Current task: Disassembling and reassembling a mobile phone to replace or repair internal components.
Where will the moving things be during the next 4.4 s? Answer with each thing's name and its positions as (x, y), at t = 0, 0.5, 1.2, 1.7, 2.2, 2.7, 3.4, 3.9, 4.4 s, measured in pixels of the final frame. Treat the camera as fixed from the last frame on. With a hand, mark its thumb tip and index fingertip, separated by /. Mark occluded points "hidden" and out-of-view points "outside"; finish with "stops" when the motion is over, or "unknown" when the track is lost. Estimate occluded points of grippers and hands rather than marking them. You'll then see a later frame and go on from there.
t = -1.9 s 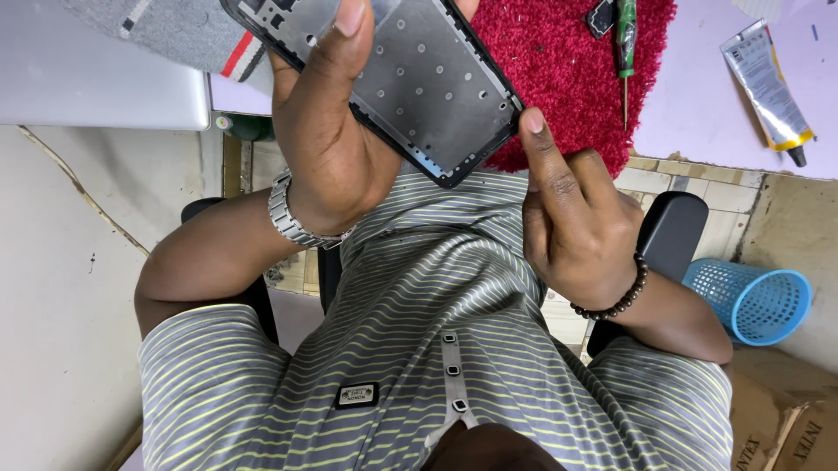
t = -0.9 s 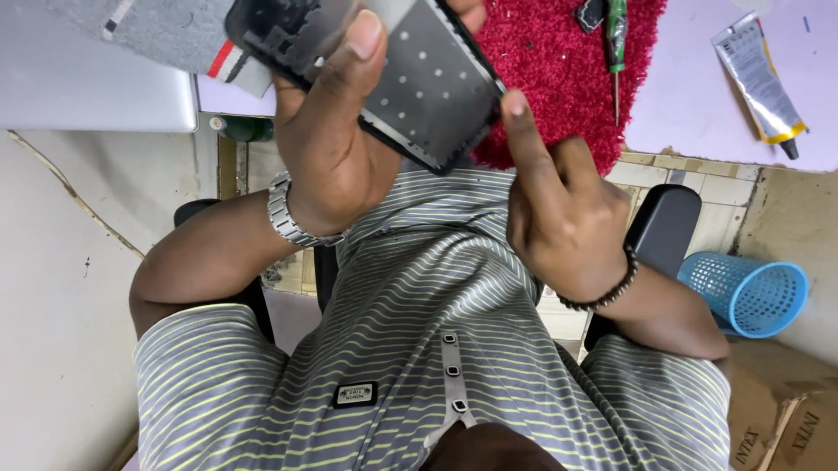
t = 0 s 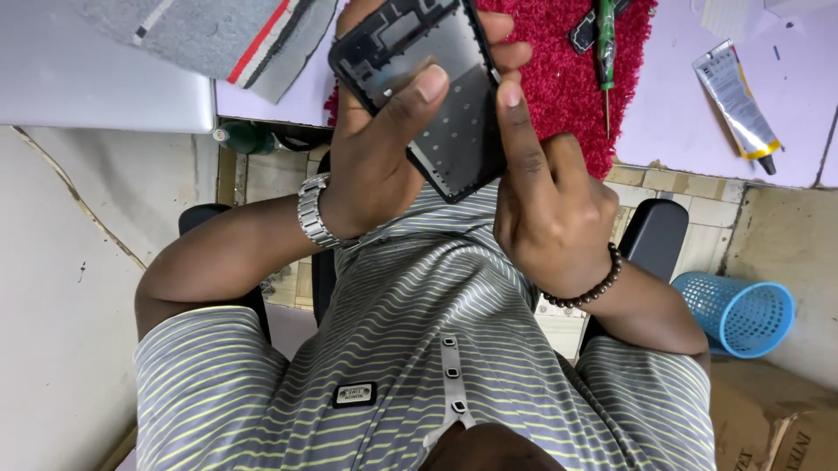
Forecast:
opened smartphone: (426, 94) (469, 130) (485, 149) (493, 162) (489, 190) (475, 197) (478, 186) stops
black screwdriver with purple cap: (498, 77) (524, 45) (494, 83) (519, 115) (546, 148) (498, 177) (541, 133) stops
left hand: (440, 103)/(434, 47) (483, 124)/(488, 37) (503, 138)/(529, 65) (506, 148)/(538, 77) (515, 171)/(537, 133) (508, 173)/(530, 108) (511, 172)/(537, 110) (511, 180)/(541, 122) (511, 182)/(542, 124)
right hand: (522, 149)/(515, 101) (557, 120)/(543, 65) (532, 135)/(508, 96) (581, 146)/(578, 105) (488, 129)/(494, 104) (502, 91)/(510, 108) (540, 145)/(545, 102) (538, 143)/(546, 105) (543, 142)/(550, 99)

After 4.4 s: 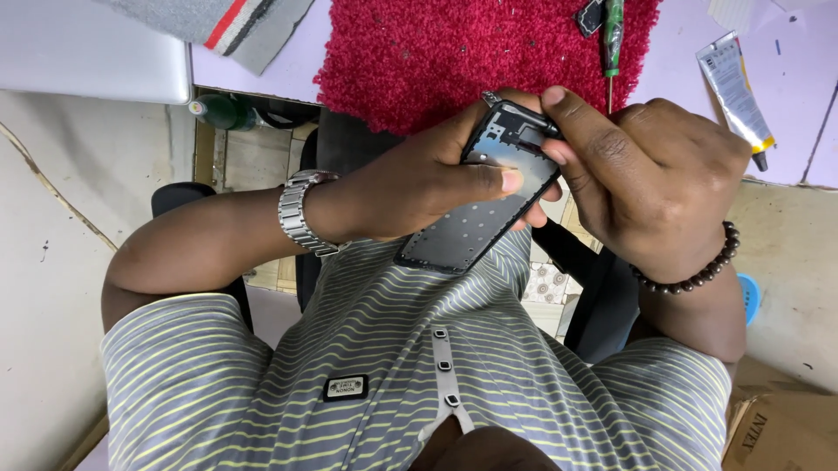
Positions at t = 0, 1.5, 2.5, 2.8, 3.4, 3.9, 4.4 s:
opened smartphone: (481, 187) (473, 179) (492, 140) (421, 92) (400, 81) stops
black screwdriver with purple cap: (550, 128) (537, 127) (595, 22) (601, 22) hidden hidden hidden
left hand: (516, 179)/(548, 117) (512, 168)/(548, 102) (490, 172)/(545, 114) (454, 101)/(533, 62) (492, 184)/(485, 27) (495, 175)/(491, 26) (494, 173)/(492, 26)
right hand: (548, 136)/(558, 90) (562, 112)/(559, 101) (573, 19)/(609, 33) (591, 10)/outside (516, 86)/(518, 61) (470, 102)/(489, 61) (473, 108)/(502, 66)

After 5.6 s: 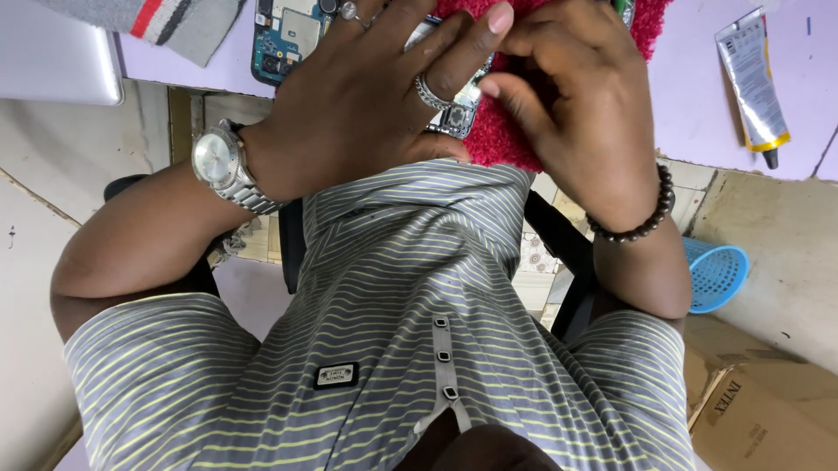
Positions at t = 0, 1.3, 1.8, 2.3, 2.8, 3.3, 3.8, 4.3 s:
opened smartphone: (372, 60) (374, 63) (371, 63) (373, 62) (373, 60) (372, 60) (391, 94) (459, 43)
left hand: (472, 170)/(499, 18) (475, 92)/(442, 40) (472, 82)/(469, 1) (471, 83)/(455, 23) (464, 78)/outside (445, 71)/(450, 6) (445, 116)/(462, 111) (373, 52)/outside
right hand: (479, 75)/(492, 44) (487, 67)/(492, 49) (477, 86)/(490, 44) (507, 69)/(491, 43) (501, 85)/(484, 91) (546, 68)/(511, 53) (473, 136)/(456, 68) (500, 126)/(519, 24)

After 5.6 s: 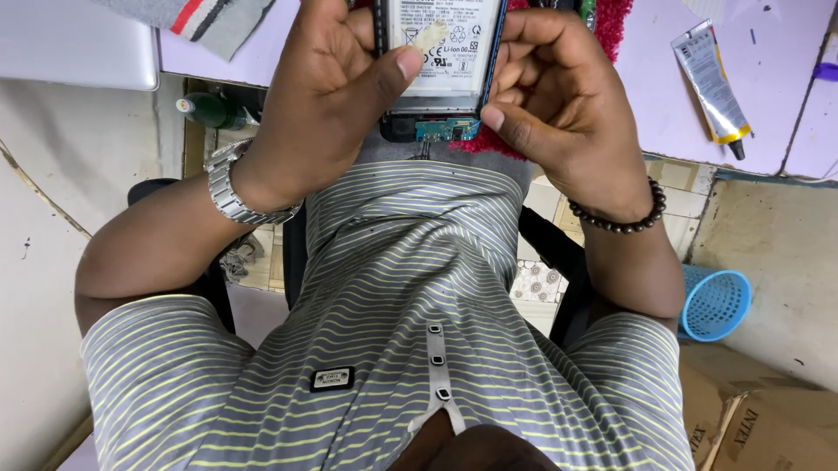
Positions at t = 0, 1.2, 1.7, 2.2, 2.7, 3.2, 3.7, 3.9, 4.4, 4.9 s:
left hand: (416, 58)/outside (416, 67)/outside (416, 65)/outside (415, 69)/outside stops
right hand: (484, 112)/(499, 30) (485, 103)/(495, 60) (489, 106)/(500, 63) (488, 107)/(498, 66) (486, 109)/(497, 64) (486, 111)/(499, 68) (486, 111)/(495, 66) stops

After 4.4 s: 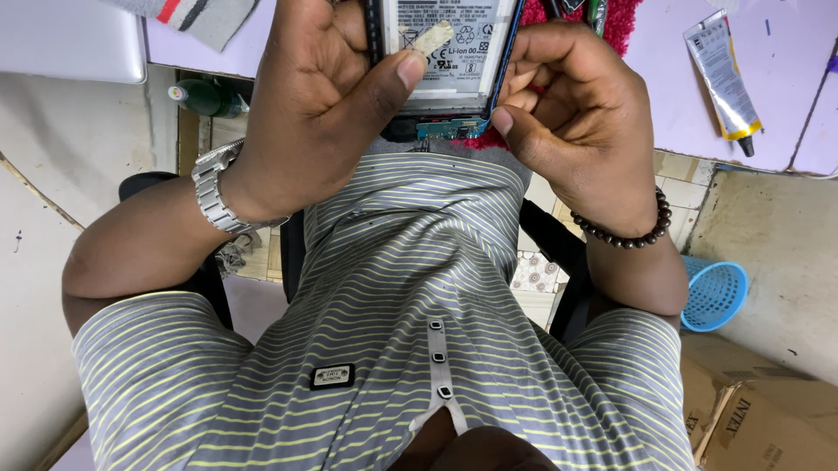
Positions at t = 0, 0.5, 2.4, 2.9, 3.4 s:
opened smartphone: (439, 38) (439, 38) hidden outside (403, 21)

